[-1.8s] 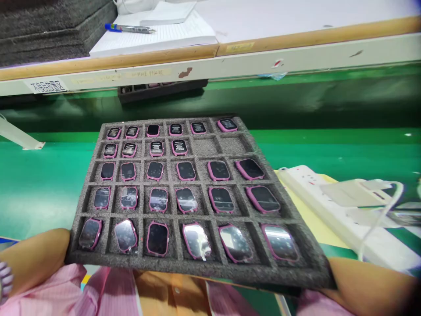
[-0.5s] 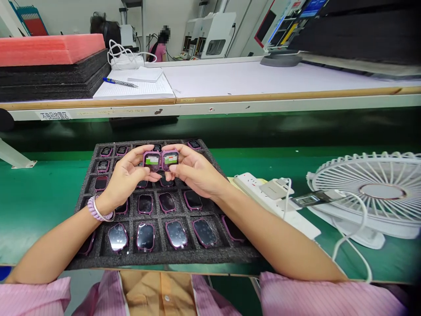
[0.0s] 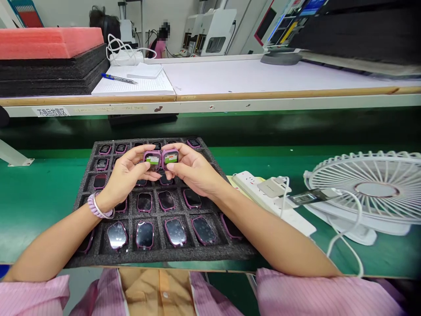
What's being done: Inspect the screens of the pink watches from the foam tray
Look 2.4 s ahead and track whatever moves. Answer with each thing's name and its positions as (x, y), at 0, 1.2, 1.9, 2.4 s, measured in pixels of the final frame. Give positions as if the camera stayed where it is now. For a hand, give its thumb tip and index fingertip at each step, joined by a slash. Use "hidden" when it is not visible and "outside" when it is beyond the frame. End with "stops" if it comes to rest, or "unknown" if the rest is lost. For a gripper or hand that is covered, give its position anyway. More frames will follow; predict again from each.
pink smartwatch: (153, 160) (146, 59) (145, 146) (148, 160)
pink smartwatch: (170, 159) (182, 53) (167, 146) (165, 160)
left hand: (155, 164)/(154, 148) (159, 84)/(148, 23) (155, 158)/(148, 131) (151, 167)/(150, 148)
right hand: (164, 167)/(162, 151) (183, 63)/(167, 29) (171, 164)/(160, 133) (165, 170)/(158, 151)

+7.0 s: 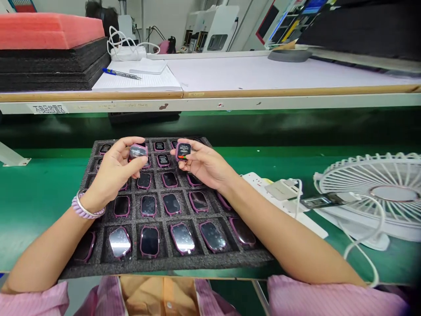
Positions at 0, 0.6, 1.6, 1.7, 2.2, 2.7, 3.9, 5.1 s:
pink smartwatch: (137, 153) (148, 162) (150, 164) (151, 164) (151, 164) (150, 164) (138, 149) (187, 153)
pink smartwatch: (184, 151) (183, 152) (185, 154) (185, 154) (188, 155) (188, 154) (192, 152) (203, 154)
left hand: (150, 157)/(144, 141) (157, 174)/(151, 148) (155, 175)/(153, 151) (156, 175)/(153, 151) (156, 175)/(154, 152) (156, 176)/(154, 152) (134, 149)/(138, 141) (188, 161)/(191, 147)
right hand: (184, 158)/(179, 142) (185, 163)/(179, 143) (184, 157)/(179, 143) (183, 157)/(179, 143) (183, 154)/(181, 145) (184, 155)/(181, 144) (192, 142)/(190, 142) (204, 162)/(195, 146)

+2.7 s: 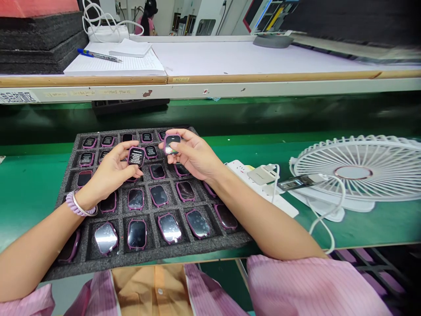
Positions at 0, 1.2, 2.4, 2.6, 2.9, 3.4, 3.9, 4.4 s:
pink smartwatch: (136, 157) (124, 141) (173, 144) (172, 148) stops
pink smartwatch: (172, 145) (178, 142) (189, 145) (189, 147) stops
pink smartwatch: (84, 177) (84, 177) (84, 177) (84, 177) (84, 177) (79, 179) (81, 139) (93, 144)
pink smartwatch: (107, 178) (107, 178) (107, 178) (107, 178) (107, 178) (103, 179) (120, 152) (127, 152)
left hand: (141, 168)/(139, 144) (118, 141)/(122, 133) (175, 152)/(178, 137) (170, 154)/(169, 139) (100, 163)/(96, 161) (88, 183)/(83, 178) (112, 144)/(106, 143) (116, 149)/(113, 140)
right hand: (168, 146)/(167, 134) (176, 132)/(176, 132) (191, 152)/(182, 136) (192, 148)/(184, 134) (168, 157)/(158, 153) (105, 184)/(110, 176) (116, 157)/(116, 148) (129, 154)/(123, 140)

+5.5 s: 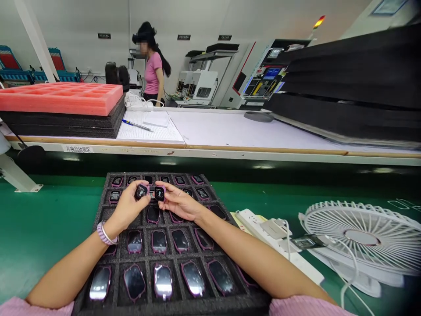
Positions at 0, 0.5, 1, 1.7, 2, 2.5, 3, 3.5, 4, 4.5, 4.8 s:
pink smartwatch: (141, 191) (141, 190) (138, 190) (138, 190) (140, 191) (140, 190) (142, 193) (142, 193) (154, 187) (159, 188) (161, 190)
pink smartwatch: (159, 193) (163, 196) (165, 197) (167, 197) (170, 195) (167, 195) (169, 195) (168, 197) (173, 191) (177, 187) (176, 190)
left hand: (151, 195)/(148, 183) (147, 194)/(146, 180) (144, 193)/(144, 180) (145, 192)/(143, 180) (147, 193)/(145, 181) (147, 195)/(146, 182) (148, 198)/(148, 183) (150, 200)/(150, 185) (158, 191)/(152, 176) (160, 191)/(155, 181) (161, 194)/(158, 185)
right hand: (164, 195)/(155, 183) (167, 198)/(157, 185) (171, 199)/(161, 188) (171, 199)/(159, 189) (174, 198)/(162, 187) (173, 200)/(162, 190) (175, 199)/(162, 191) (174, 201)/(161, 192) (173, 191)/(163, 182) (176, 195)/(169, 181) (175, 197)/(168, 184)

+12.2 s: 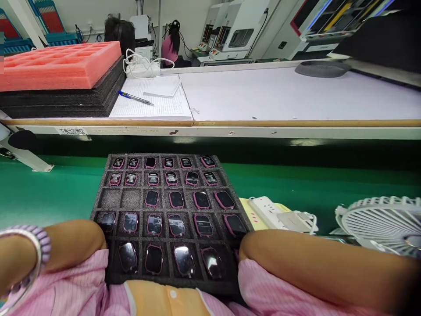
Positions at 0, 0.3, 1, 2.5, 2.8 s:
pink smartwatch: hidden (149, 98) (169, 108) (158, 58) (159, 13)
pink smartwatch: hidden hidden (202, 107) (197, 49) (212, 0)

